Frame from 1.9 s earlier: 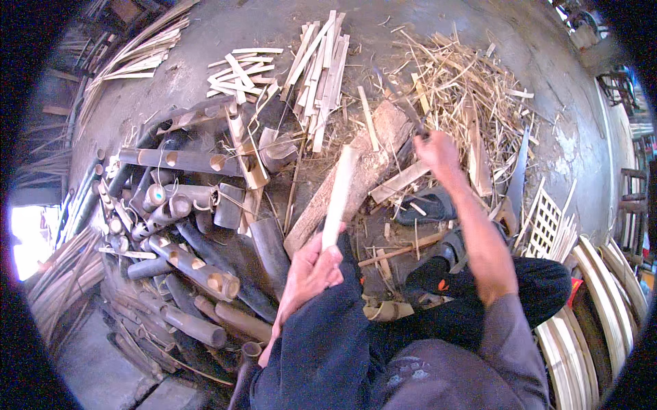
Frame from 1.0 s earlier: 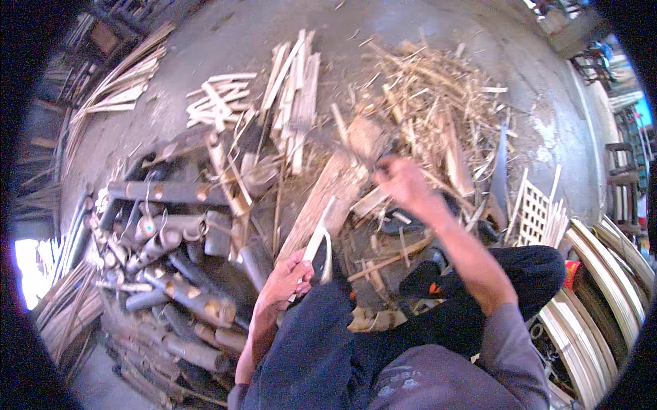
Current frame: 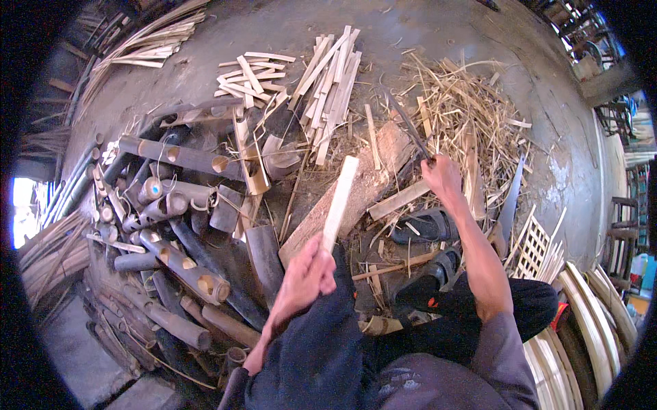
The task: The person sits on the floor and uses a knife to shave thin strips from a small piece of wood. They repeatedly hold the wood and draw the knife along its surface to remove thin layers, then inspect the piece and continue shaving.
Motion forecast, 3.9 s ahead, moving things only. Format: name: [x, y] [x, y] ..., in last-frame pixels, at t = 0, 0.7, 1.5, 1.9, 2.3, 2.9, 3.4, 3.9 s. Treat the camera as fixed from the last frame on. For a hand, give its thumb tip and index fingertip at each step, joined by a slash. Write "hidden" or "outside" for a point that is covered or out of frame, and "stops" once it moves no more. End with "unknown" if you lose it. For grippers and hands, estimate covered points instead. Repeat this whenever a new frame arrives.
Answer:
long knife with dark handle: [411, 128] [439, 177] [377, 189] [376, 181] [366, 182] stops
short pale bamboo strip: [339, 206] [294, 197] [325, 181] [336, 184] [343, 194] [361, 203] stops
left hand: [333, 249]/[338, 247] [321, 226]/[319, 208] [315, 171]/[313, 153] [336, 176]/[333, 170] [353, 197]/[350, 190] [367, 211]/[367, 197] [367, 210]/[369, 192] [368, 207]/[371, 191]
right hand: [413, 169]/[424, 174] [431, 181]/[441, 186] [381, 227]/[382, 202] [382, 218]/[381, 194] [386, 210]/[374, 236] [386, 210]/[374, 240] [386, 211]/[374, 236] [384, 210]/[373, 233]

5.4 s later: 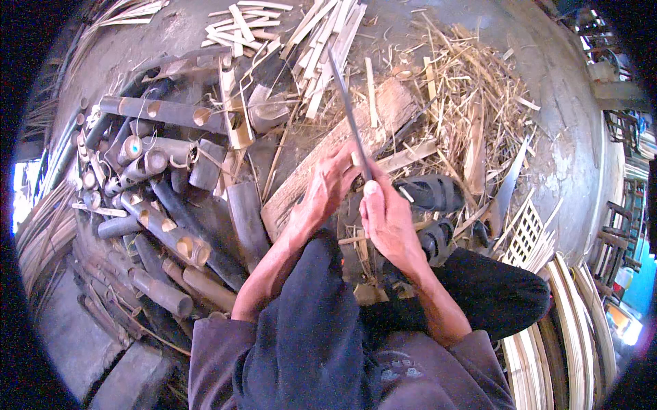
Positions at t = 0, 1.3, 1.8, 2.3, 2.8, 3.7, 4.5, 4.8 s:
long knife with dark handle: [353, 128] [315, 206] [309, 195] [364, 177] [362, 146] [360, 152] [351, 135] [349, 137]
short pale bamboo strip: [356, 160] [331, 176] [312, 183] [306, 166] [339, 168] [354, 172] stops
left hand: [363, 171]/[363, 157] [271, 189]/[282, 198] [262, 188]/[270, 197] [276, 149]/[286, 135] [349, 171]/[347, 165] [359, 184]/[364, 157] [353, 181]/[354, 164] [354, 176]/[352, 155]
right hand: [367, 187]/[364, 165] [338, 225]/[338, 235] [344, 221]/[345, 225] [371, 204]/[362, 210] [383, 189]/[369, 198] [382, 189]/[365, 220] [364, 200]/[359, 173] [365, 198]/[361, 169]

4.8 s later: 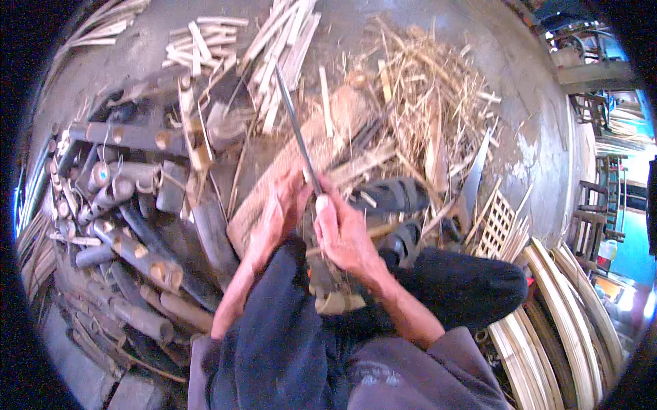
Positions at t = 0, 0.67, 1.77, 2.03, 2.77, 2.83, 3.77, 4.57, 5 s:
long knife with dark handle: [300, 141] [294, 147] [325, 170] [324, 179] [297, 184] [298, 182] [321, 213] [244, 203] [294, 195]
short pale bamboo strip: [307, 178] [295, 177] [334, 159] [328, 167] [297, 165] [295, 167] [241, 182] [235, 187] [240, 183]
short pale bamboo strip: hidden hidden hidden hidden hidden hidden [272, 161] [250, 180] [242, 179]
left hand: [309, 180]/[307, 159] [264, 200]/[251, 176] [358, 166]/[351, 156] [352, 172]/[347, 165] [334, 140]/[319, 139] [331, 140]/[315, 143] [229, 160]/[227, 166] [216, 184]/[222, 190] [230, 177]/[239, 183]
right hand: [320, 202]/[315, 173] [317, 202]/[313, 182] [326, 196]/[327, 197] [325, 199]/[328, 204] [309, 200]/[312, 200] [311, 199]/[314, 199] [322, 236]/[327, 239] [277, 238]/[279, 231] [299, 225]/[301, 227]

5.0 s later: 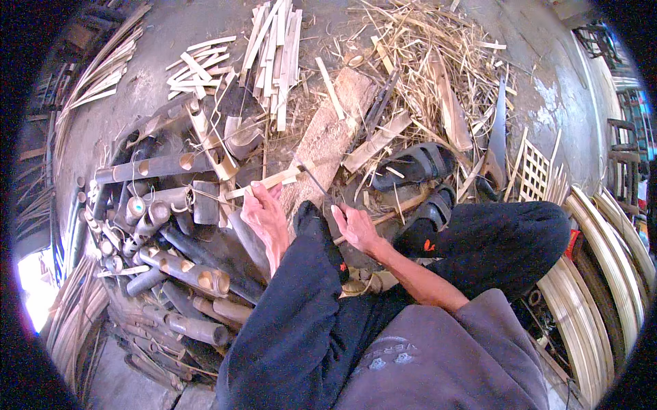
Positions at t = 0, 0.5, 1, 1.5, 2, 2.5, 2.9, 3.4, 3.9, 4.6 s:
long knife with dark handle: [320, 188] [321, 187] [329, 184] [373, 112] [349, 151] [344, 181] [358, 191] [305, 203] [343, 173] [361, 100]
short pale bamboo strip: [267, 188] [264, 191] [251, 191] [259, 190] [259, 190] [265, 187] [254, 178] [289, 185] [268, 157] [261, 166]
short pale bamboo strip: [265, 183] [265, 185] [266, 155] [310, 179] [178, 96] hidden hidden hidden hidden hidden
left hand: [253, 183]/[263, 187] [254, 184]/[263, 187] [282, 165]/[281, 158] [301, 224]/[307, 203] [192, 110]/[199, 112] [262, 181]/[258, 177] [270, 174]/[245, 167] [268, 192]/[277, 203] [292, 167]/[297, 162] [263, 146]/[268, 138]
right hand: [329, 215]/[333, 216] [332, 213]/[336, 213] [341, 206]/[346, 203] [375, 135]/[381, 135] [373, 187]/[374, 177] [360, 208]/[364, 205] [356, 203]/[364, 201] [331, 215]/[335, 219] [355, 201]/[363, 199] [380, 139]/[384, 141]

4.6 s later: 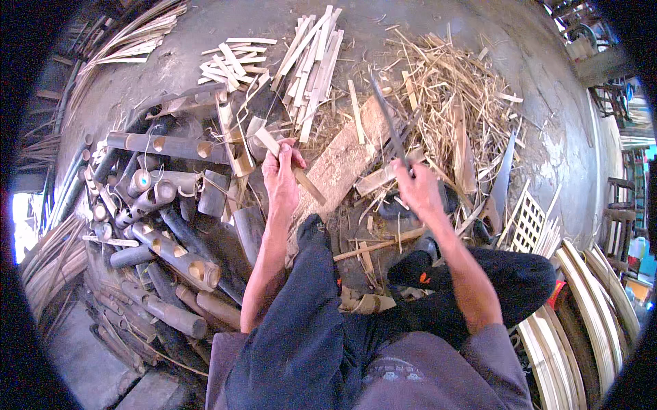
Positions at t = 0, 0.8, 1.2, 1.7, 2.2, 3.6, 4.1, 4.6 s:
long knife with dark handle: [391, 128] [344, 163] [347, 163] [348, 166] [338, 154] [324, 157] [328, 174] [339, 202]
short pale bamboo strip: [292, 167] [338, 183] [344, 183] [342, 183] [342, 181] [329, 183] [340, 193] [364, 249]
left hand: [294, 150]/[300, 143] [334, 177]/[345, 188] [340, 179]/[351, 178] [342, 178]/[354, 186] [339, 177]/[352, 180] [290, 187]/[299, 177] [326, 205]/[303, 171] [376, 253]/[382, 236]
right hand: [402, 168]/[403, 171] [368, 191]/[359, 229] [369, 193]/[360, 225] [369, 195]/[362, 228] [356, 204]/[350, 185] [348, 207]/[345, 186] [348, 207]/[352, 189] [367, 241]/[362, 239]

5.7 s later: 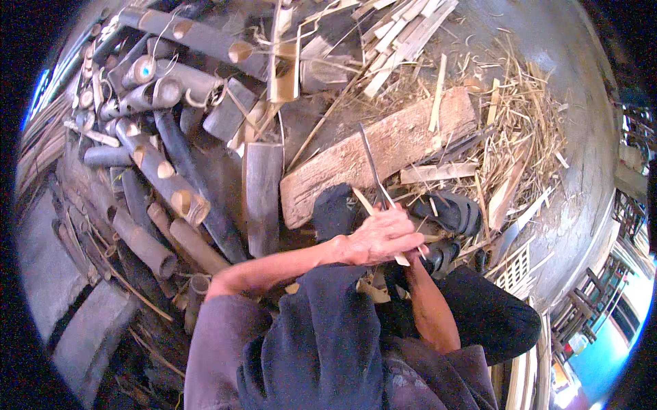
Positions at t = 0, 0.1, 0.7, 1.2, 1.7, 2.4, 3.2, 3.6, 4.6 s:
long knife with dark handle: [374, 172] [369, 161] [381, 200] [356, 167] [337, 156] [368, 177] [369, 176] [363, 174] [363, 183]
short pale bamboo strip: [381, 225] [381, 222] [315, 145] [309, 158] [286, 147] [289, 144] [295, 89] [340, 165] [311, 167]
short pale bamboo strip: hidden hidden [347, 134] [377, 180] [357, 164] [354, 164] hidden hidden hidden
left hand: [409, 251]/[417, 242] [398, 206]/[394, 203] [308, 106]/[306, 101] [345, 145]/[337, 143] [334, 142]/[318, 141] [348, 149]/[332, 149] [263, 38]/[262, 24] [334, 151]/[334, 148] [331, 152]/[333, 144]
right hand: [375, 213]/[375, 216] [375, 211]/[377, 215] [378, 235]/[385, 224] [360, 221]/[361, 220] [352, 224]/[351, 217] [361, 214]/[357, 213] [377, 210]/[369, 212] [365, 221]/[366, 226] [366, 213]/[359, 218]

